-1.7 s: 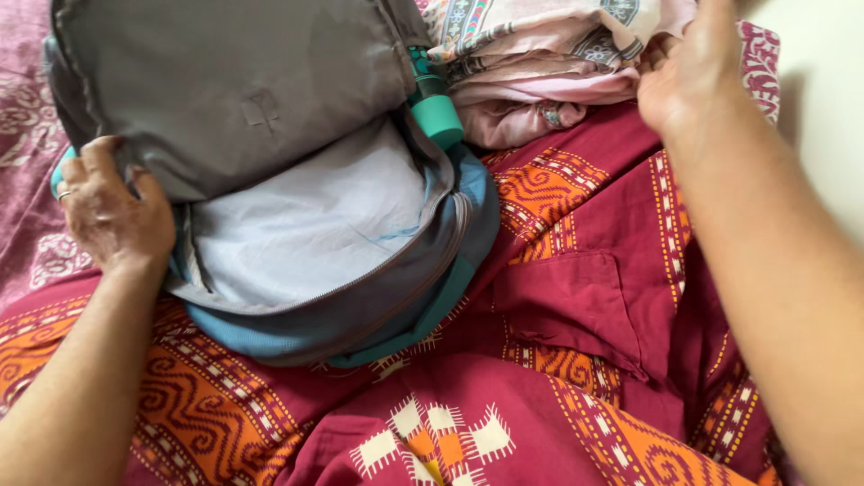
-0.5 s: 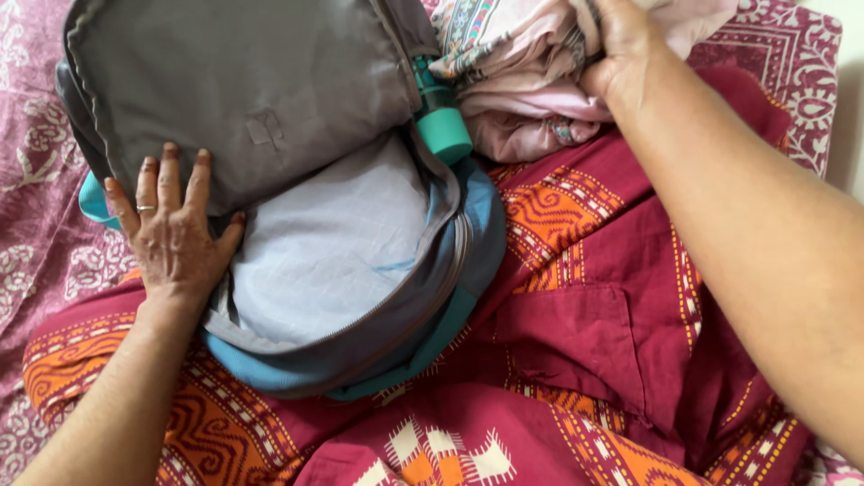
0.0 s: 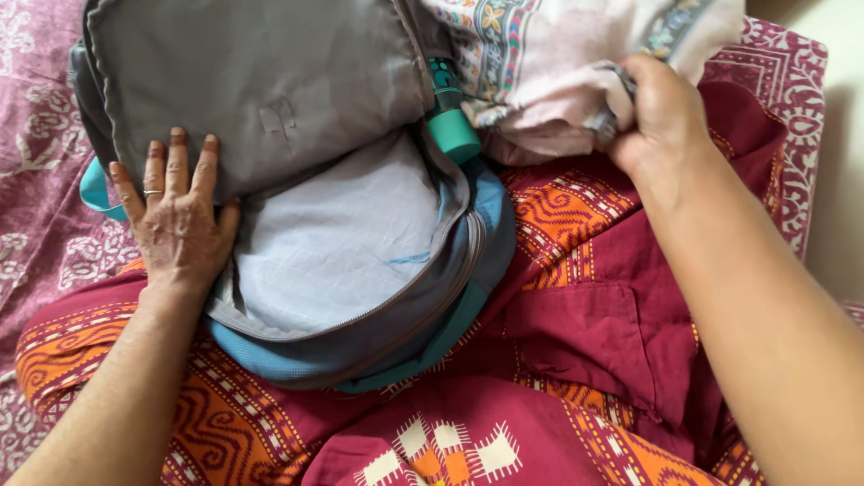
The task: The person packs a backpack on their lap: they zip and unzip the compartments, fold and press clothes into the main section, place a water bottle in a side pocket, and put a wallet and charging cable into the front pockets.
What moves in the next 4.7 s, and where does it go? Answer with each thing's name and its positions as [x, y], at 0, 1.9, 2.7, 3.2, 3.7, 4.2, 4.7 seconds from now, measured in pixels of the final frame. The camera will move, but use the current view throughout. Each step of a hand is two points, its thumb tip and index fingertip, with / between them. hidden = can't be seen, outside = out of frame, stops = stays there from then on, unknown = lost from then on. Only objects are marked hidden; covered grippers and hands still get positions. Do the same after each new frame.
blue and gray backpack: [304, 182] hidden [311, 201] [296, 190] [293, 194] [285, 191] [295, 189]
cream patterned cloth: [574, 57] [290, 204] [297, 208] [288, 176] [319, 195] [320, 225] [319, 235]
right hand: [626, 62]/[620, 57] [385, 173]/[372, 153] [308, 286]/[296, 204] [274, 221]/[285, 154] [324, 134]/[345, 92] [342, 165]/[357, 117] [385, 259]/[401, 156]

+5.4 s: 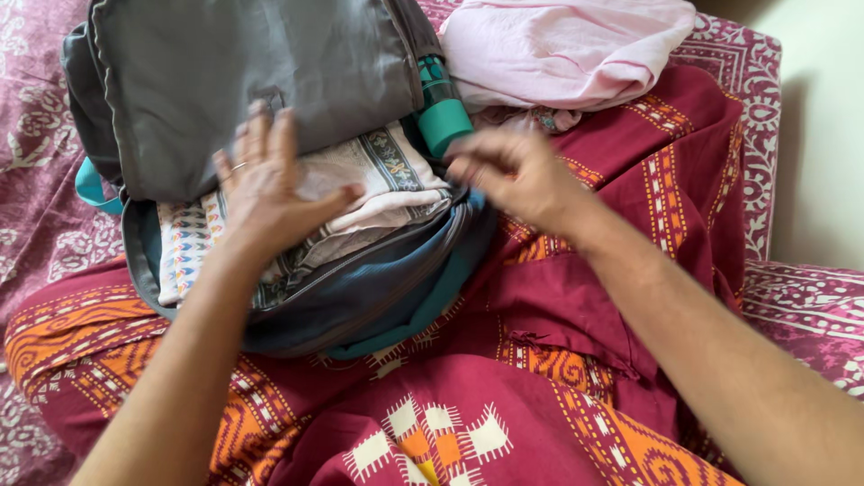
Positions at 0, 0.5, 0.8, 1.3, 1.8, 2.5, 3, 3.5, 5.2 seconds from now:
blue and gray backpack: [283, 162] [283, 162] [283, 162] [283, 162] [283, 162] [283, 162] [283, 162] [263, 188] [284, 183]
cream patterned cloth: [311, 209] [277, 231] stops
plain light pink cloth: [564, 51] [565, 60] [561, 62] [598, 61] [541, 62] [274, 196] [305, 187] [293, 200] [297, 205]
left hand: [355, 197]/[279, 113] [425, 173]/[375, 87] [420, 170]/[375, 96] [419, 173]/[375, 100] [378, 150]/[351, 101] [48, 156]/[91, 152] [181, 109]/[210, 112] [178, 183]/[169, 141] [51, 70]/[45, 68]
right hand: [454, 173]/[447, 163] [500, 118]/[528, 28] [507, 96]/[518, 31] outside/[585, 7] outside [289, 306]/[253, 245] [301, 297]/[257, 221] [275, 351]/[257, 228] [287, 140]/[318, 75]

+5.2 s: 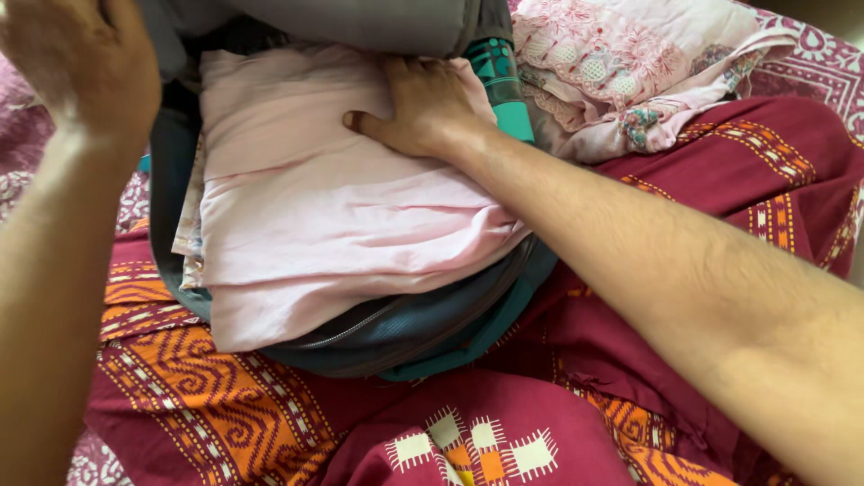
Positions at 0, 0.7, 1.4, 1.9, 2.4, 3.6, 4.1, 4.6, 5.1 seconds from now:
blue and gray backpack: [337, 169] [331, 175] [339, 182] [339, 182] [339, 182] [335, 162] [329, 160] [327, 161] [321, 156]
plain light pink cloth: [344, 189] [361, 218] [360, 210] [347, 179] [361, 193] [342, 204] stops
left hand: [106, 16]/[99, 13] [217, 172]/[160, 144] [313, 321]/[246, 204] [297, 261]/[245, 168] [340, 294]/[316, 188] [498, 281]/[501, 226] [531, 272]/[502, 233] [531, 272]/[501, 232] [536, 284]/[503, 238]
right hand: [351, 124]/[391, 52] [405, 174]/[427, 105] [444, 281]/[468, 163] [411, 231]/[431, 130] [471, 262]/[500, 162] [517, 238]/[513, 208] [515, 254]/[519, 171] [521, 211]/[514, 188] [526, 213]/[537, 200]

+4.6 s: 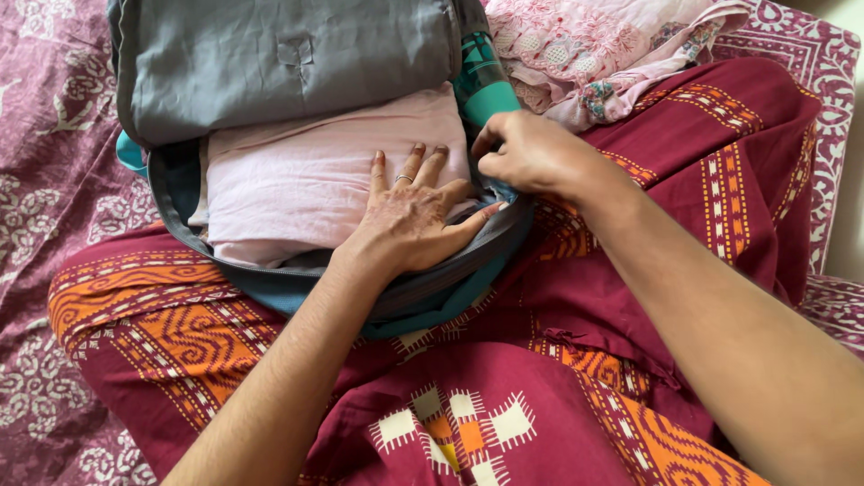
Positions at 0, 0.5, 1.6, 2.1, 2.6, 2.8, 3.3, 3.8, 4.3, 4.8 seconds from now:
pink embroidered lace cloth: [601, 54] [601, 54] [601, 54] [601, 54] [621, 44] [621, 42] [631, 20] [660, 24] [288, 139] [296, 155]
left hand: [495, 214]/[473, 189] [499, 223]/[473, 193] [479, 140]/[467, 143] [606, 146]/[574, 121] [568, 200]/[541, 160] [564, 202]/[538, 159] [560, 178]/[533, 155] [470, 80]/[507, 108] [208, 54]/[286, 53] [127, 103]/[155, 105]
right hand: [489, 168]/[484, 151] [497, 173]/[508, 162] [566, 68]/[569, 55] [557, 117]/[574, 25] [548, 121]/[560, 34] [547, 114]/[554, 45] [650, 8]/outside outside [389, 180]/[333, 137] [371, 269]/[334, 180]

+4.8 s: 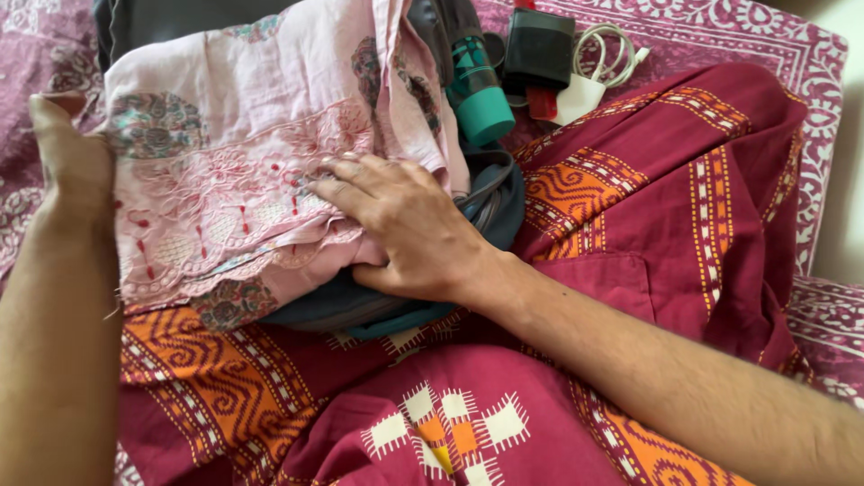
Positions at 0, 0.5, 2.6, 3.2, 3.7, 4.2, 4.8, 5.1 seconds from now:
blue and gray backpack: [311, 162] [301, 155] [312, 139] [311, 138] [307, 138] [301, 137] [298, 143] [298, 143]
pink embroidered lace cloth: [277, 155] [280, 153] [282, 147] [280, 149] [270, 140] [306, 172] [309, 190] [298, 192]
left hand: [100, 99]/[131, 102] [155, 140]/[150, 113] [265, 30]/outside [247, 28]/[261, 14] unknown
right hand: [355, 272]/[316, 181] [268, 201]/[289, 108] [283, 205]/[286, 108] [288, 216]/[287, 117] [295, 223]/[288, 123] [326, 112]/[366, 45] [343, 116]/[381, 51] [360, 143]/[423, 70]

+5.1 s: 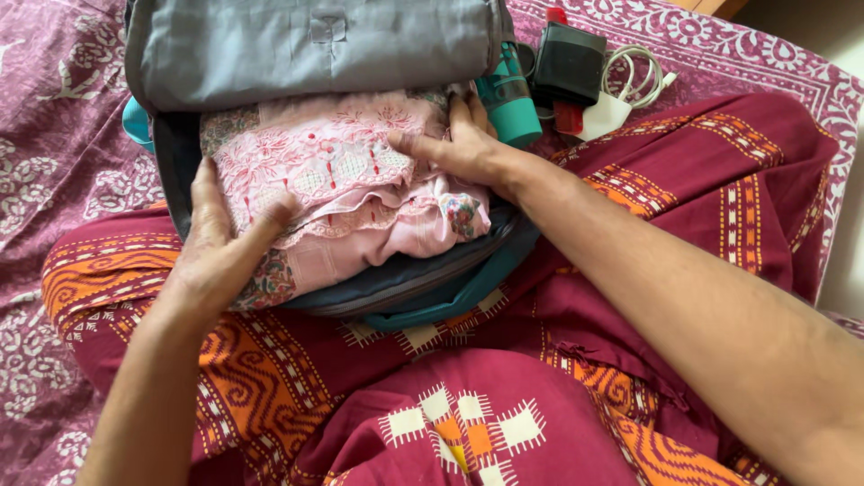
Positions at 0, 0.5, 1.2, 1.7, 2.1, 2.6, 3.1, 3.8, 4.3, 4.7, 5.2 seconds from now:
blue and gray backpack: [331, 142] [331, 142] [331, 142] [348, 138] [341, 137] [337, 143] [332, 148] [333, 146] [343, 159] [338, 165] [351, 169]
pink embroidered lace cloth: [344, 189] [345, 174] [345, 152] [369, 148] [369, 148] [369, 148] [369, 148] [369, 148] hidden hidden hidden
left hand: [297, 213]/[207, 151] [302, 242]/[221, 122] [319, 218]/[224, 109] [325, 267]/[242, 183] [288, 246]/[244, 207] [227, 161]/[182, 147] [157, 58]/[130, 64] [104, 107]/[145, 112] [178, 152]/[162, 137] [168, 138]/[158, 117] [172, 130]/[170, 137]
right hand: [396, 147]/[458, 81] [404, 200]/[461, 79] [414, 178]/[476, 94] [468, 226]/[492, 206] [475, 167]/[488, 167] [477, 90]/[510, 30] [462, 67]/[468, 39] [501, 101]/[491, 90] [515, 137]/[492, 118] [524, 122]/[504, 117] [466, 116]/[463, 87]

